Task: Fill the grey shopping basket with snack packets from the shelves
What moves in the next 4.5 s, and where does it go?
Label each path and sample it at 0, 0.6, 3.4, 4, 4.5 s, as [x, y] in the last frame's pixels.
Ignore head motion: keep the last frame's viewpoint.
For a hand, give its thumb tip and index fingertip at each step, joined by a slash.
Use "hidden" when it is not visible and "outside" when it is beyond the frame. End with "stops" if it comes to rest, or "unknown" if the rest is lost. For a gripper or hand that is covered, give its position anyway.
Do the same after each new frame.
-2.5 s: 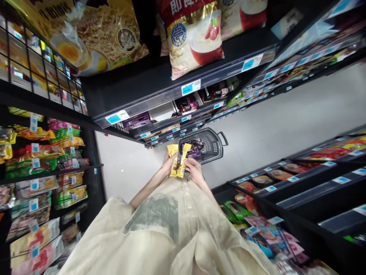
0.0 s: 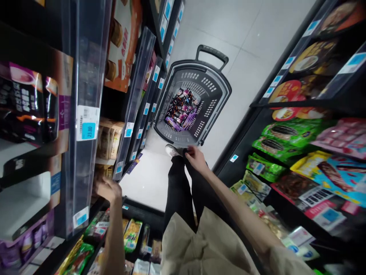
left hand: [114, 172]/[112, 167] [168, 135]/[157, 137] unknown
right hand: [186, 153]/[186, 147] [175, 117]/[181, 106] unknown

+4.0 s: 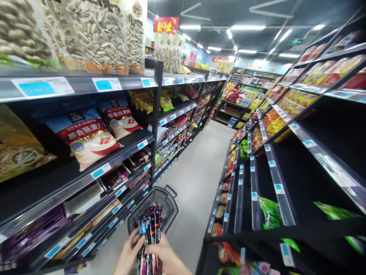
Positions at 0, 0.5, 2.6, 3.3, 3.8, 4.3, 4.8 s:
bunch of dark snack packets: [150, 241] [148, 243] [165, 245] [163, 249] [139, 232] [141, 240] [140, 241]
right hand: [144, 251]/[147, 234] [143, 248]/[149, 232] [160, 242]/[164, 236] [157, 243]/[164, 236] [132, 240]/[138, 230] [140, 248]/[144, 240] [137, 250]/[144, 239]

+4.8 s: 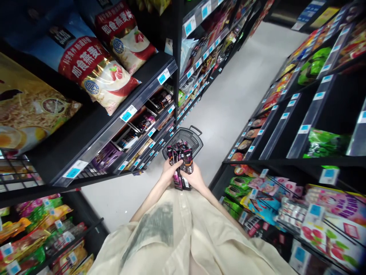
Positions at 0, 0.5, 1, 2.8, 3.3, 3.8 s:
bunch of dark snack packets: [181, 166] [186, 165] [185, 166] [146, 119] [149, 115] [147, 116]
left hand: [183, 161]/[178, 158] [185, 165]/[182, 159] [183, 162]/[179, 157] [149, 112]/[145, 107] [150, 119]/[146, 112] [152, 118]/[147, 111]
right hand: [180, 171]/[183, 165] [187, 169]/[187, 169] [187, 169]/[186, 162] [200, 180]/[199, 178] [199, 181]/[199, 181] [202, 182]/[201, 181]

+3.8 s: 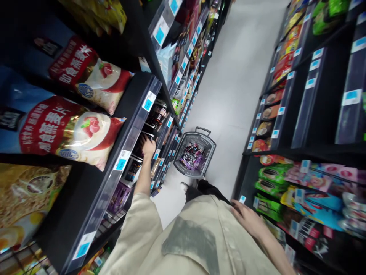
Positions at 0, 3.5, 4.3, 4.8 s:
bunch of purple snack packets: hidden [207, 184] [214, 190] [210, 191]
left hand: [152, 142]/[144, 136] [206, 176]/[203, 174] [211, 187]/[206, 182] [210, 187]/[204, 180]
right hand: [232, 207]/[229, 202] [204, 186]/[205, 182] [214, 186]/[211, 187] [211, 189]/[207, 191]

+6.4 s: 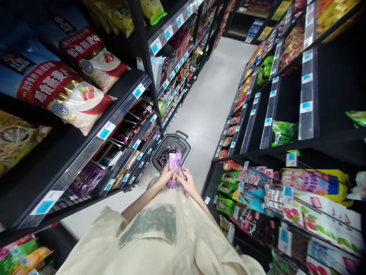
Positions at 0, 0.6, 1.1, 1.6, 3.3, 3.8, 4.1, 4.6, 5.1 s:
bunch of purple snack packets: [175, 170] [176, 170] [172, 169] [174, 169] [90, 177] stops
left hand: [178, 166]/[176, 163] [180, 171]/[175, 163] [176, 169]/[172, 164] [179, 171]/[174, 164] [94, 169]/[92, 170] unknown
right hand: [176, 175]/[176, 173] [180, 172]/[185, 171] [178, 178]/[179, 174] [171, 174]/[177, 171] [174, 178]/[173, 176] [174, 178]/[172, 176] [176, 180]/[174, 179] [172, 181]/[172, 177] [172, 168]/[172, 167]

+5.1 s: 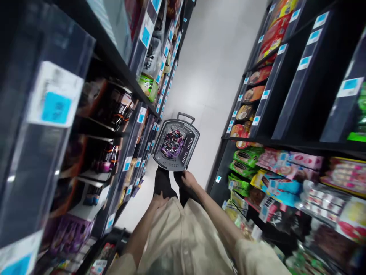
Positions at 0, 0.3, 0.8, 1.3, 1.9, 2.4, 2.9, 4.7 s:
bunch of purple snack packets: [176, 151] [176, 151] [176, 151] [176, 151] [180, 148] [176, 155] [186, 170] [170, 221]
right hand: [182, 177]/[181, 173] [176, 160]/[173, 156] [168, 153]/[167, 152] [171, 154]/[172, 151] [178, 149]/[180, 149] [176, 151]/[178, 153] [182, 167]/[184, 169] [155, 240]/[159, 226]

